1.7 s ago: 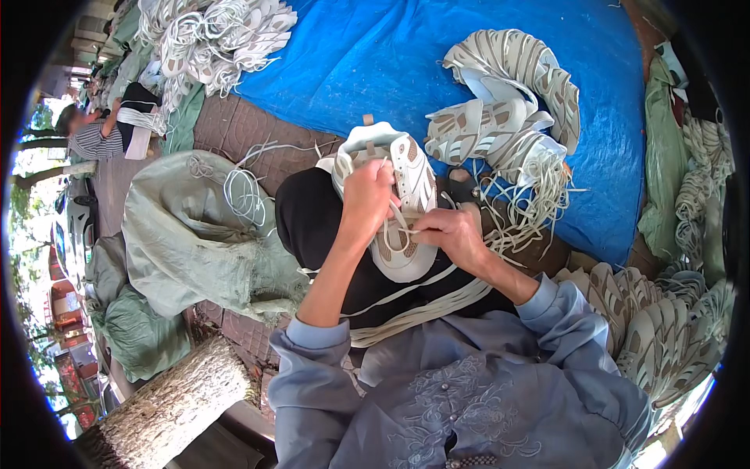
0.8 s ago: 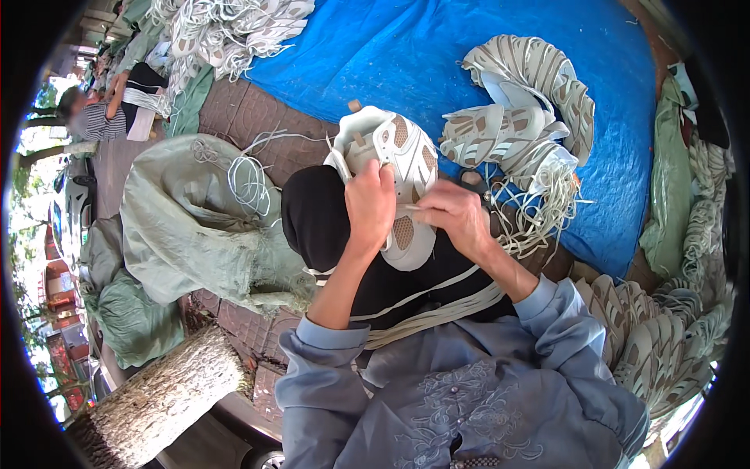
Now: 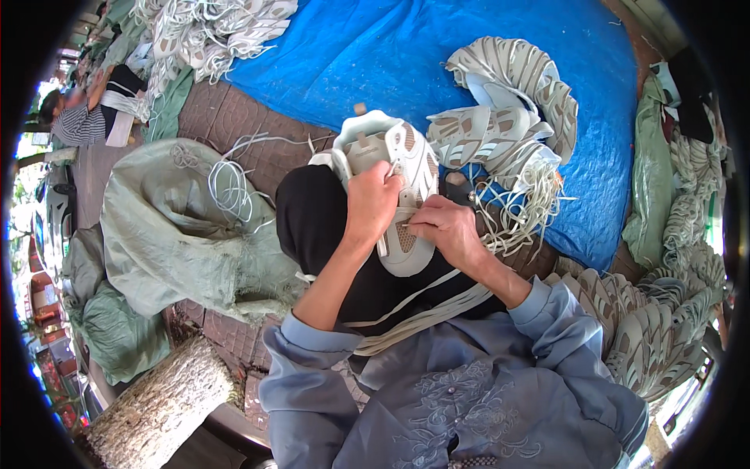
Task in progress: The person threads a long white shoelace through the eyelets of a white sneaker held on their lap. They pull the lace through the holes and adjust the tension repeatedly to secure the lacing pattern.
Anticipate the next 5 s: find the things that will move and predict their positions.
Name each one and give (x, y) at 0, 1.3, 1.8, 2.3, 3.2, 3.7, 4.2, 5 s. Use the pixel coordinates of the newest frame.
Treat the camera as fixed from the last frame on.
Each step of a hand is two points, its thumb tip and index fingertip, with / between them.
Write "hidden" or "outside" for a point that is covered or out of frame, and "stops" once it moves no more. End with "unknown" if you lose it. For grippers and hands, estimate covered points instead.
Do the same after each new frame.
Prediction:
long white shoelace: (402, 218) (386, 210) (391, 207) (394, 208) (395, 202) (389, 196) (384, 193) (392, 199)
left hand: (397, 176)/(387, 183) (386, 177)/(376, 186) (385, 176)/(375, 187) (388, 176)/(378, 187) (392, 179)/(383, 184) (383, 177)/(374, 184) (381, 176)/(375, 182) (388, 176)/(378, 182)
right hand: (413, 231)/(413, 226) (397, 214)/(400, 210) (401, 211)/(404, 214) (403, 213)/(408, 212) (393, 211)/(400, 210) (390, 210)/(398, 207) (388, 208)/(395, 199) (398, 208)/(405, 200)

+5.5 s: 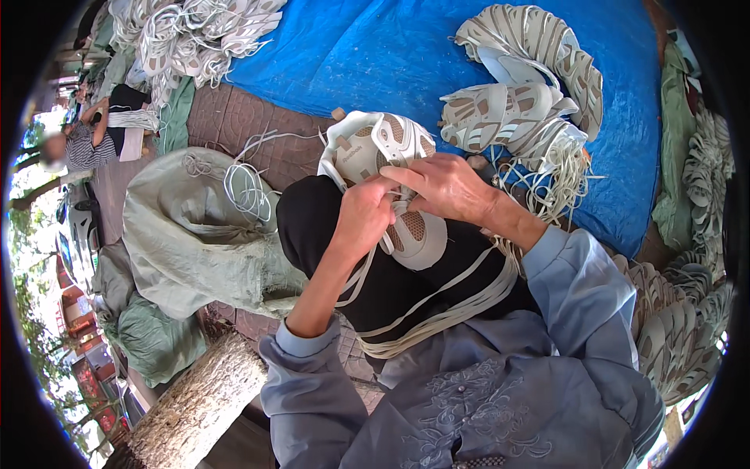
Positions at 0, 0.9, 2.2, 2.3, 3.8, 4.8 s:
white and beige sneaker: (390, 185) (392, 191) (401, 186) stops
left hand: (383, 196)/(405, 182) (391, 193)/(405, 182) (396, 196)/(409, 186) (397, 195)/(408, 186) (372, 187)/(381, 177) (391, 195)/(400, 178)
right hand: (414, 203)/(401, 176) (425, 203)/(425, 193) (432, 192)/(437, 187) (432, 192)/(438, 187) (436, 202)/(446, 197) (420, 199)/(430, 187)

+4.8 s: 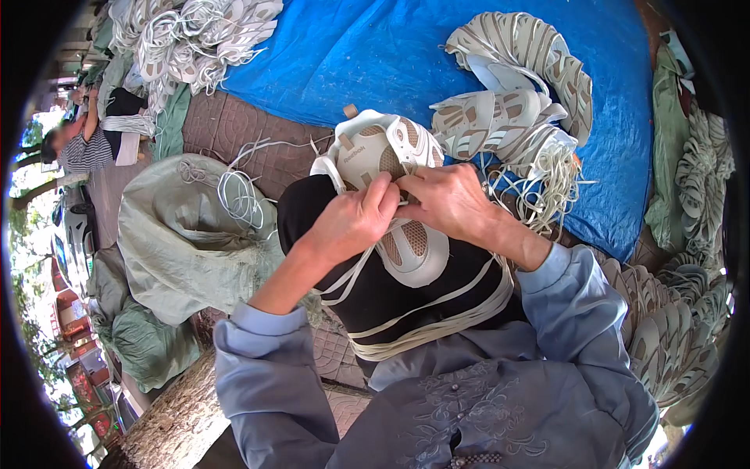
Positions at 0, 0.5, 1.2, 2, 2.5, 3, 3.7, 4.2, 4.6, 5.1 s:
white and beige sneaker: (394, 193) (389, 196) (385, 194) (390, 213) (388, 207) (383, 201) (395, 191) (382, 196) stops
long white shoelace: (384, 226) (375, 226) (373, 217) (370, 208) (303, 186) (367, 218) (369, 149) (356, 159) (362, 156) (358, 151)
left hand: (379, 202)/(387, 185) (366, 190)/(369, 180) (359, 182)/(362, 176) (343, 167)/(363, 179) unknown
right hand: (407, 206)/(416, 194) (402, 200)/(409, 193) (393, 198)/(394, 195) (364, 191)/(347, 159) (336, 218)/(311, 189) (338, 152)/(342, 166) outside outside/(338, 12) (336, 23)/(343, 36) (313, 24)/(320, 37)

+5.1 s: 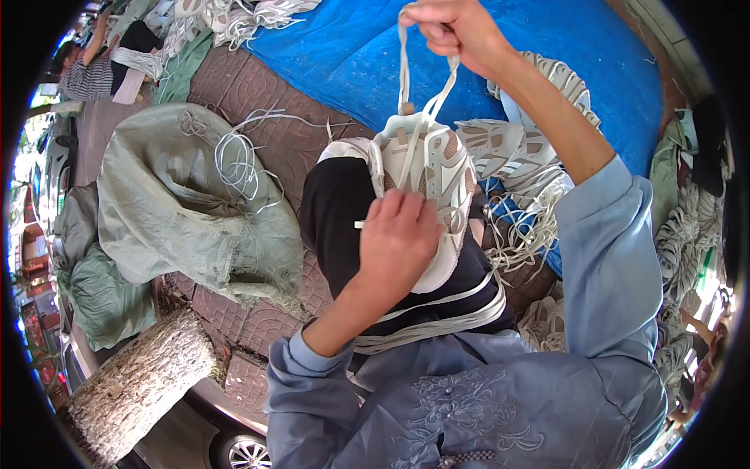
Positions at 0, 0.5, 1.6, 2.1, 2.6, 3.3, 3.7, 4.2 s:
long white shoelace: (416, 147) (422, 138) (420, 157) (408, 150) (402, 139) (411, 133) (421, 131) (428, 129)
left hand: (426, 225)/(429, 210) (429, 222)/(426, 218) (426, 283)/(439, 267) (445, 271)/(452, 259) (440, 263)/(444, 252) (434, 219)/(434, 216) (419, 225)/(426, 215) (436, 224)/(441, 211)
right hand: (410, 12)/(411, 27) (396, 37)/(401, 53) outside/(427, 15) outside unknown

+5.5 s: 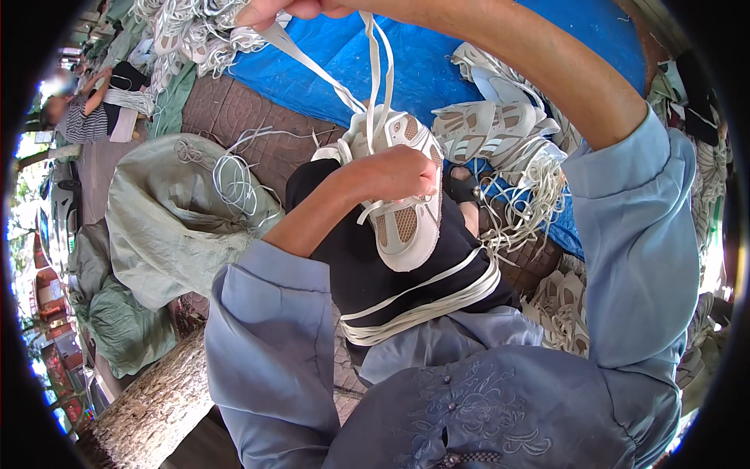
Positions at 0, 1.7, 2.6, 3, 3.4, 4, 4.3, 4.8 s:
white and beige sneaker: (398, 188) (402, 172) (403, 183) (399, 182) (398, 184) (396, 190) (398, 189) (401, 195)
long white shoelace: (376, 111) hidden (356, 107) (378, 161) (379, 163) (386, 186) (382, 183) (390, 191)
left hand: (427, 191)/(423, 193) (438, 232)/(440, 207) (408, 193)/(406, 187) (381, 200)/(384, 196) (400, 232)/(402, 220) (396, 234)/(396, 222) stops

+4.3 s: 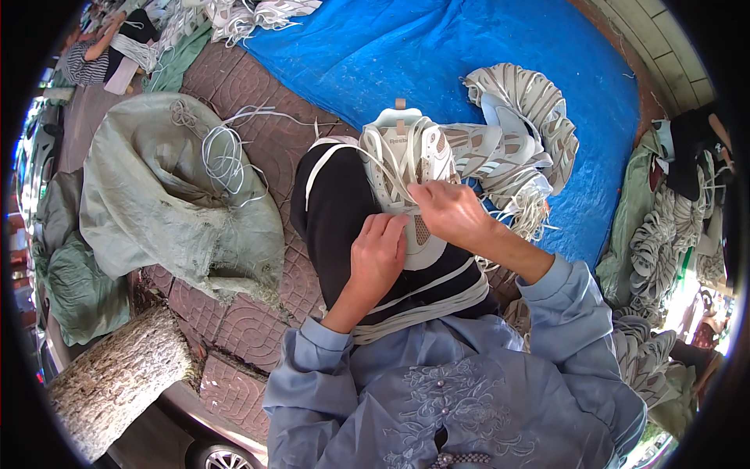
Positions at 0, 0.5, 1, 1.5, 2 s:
left hand: (400, 230)/(406, 220) (398, 230)/(401, 216) (407, 214)/(405, 210) (409, 209)/(406, 206) (407, 208)/(405, 204)
right hand: (428, 202)/(418, 188) (425, 203)/(405, 188) (431, 206)/(422, 182) (419, 201)/(400, 167) (419, 211)/(412, 177)

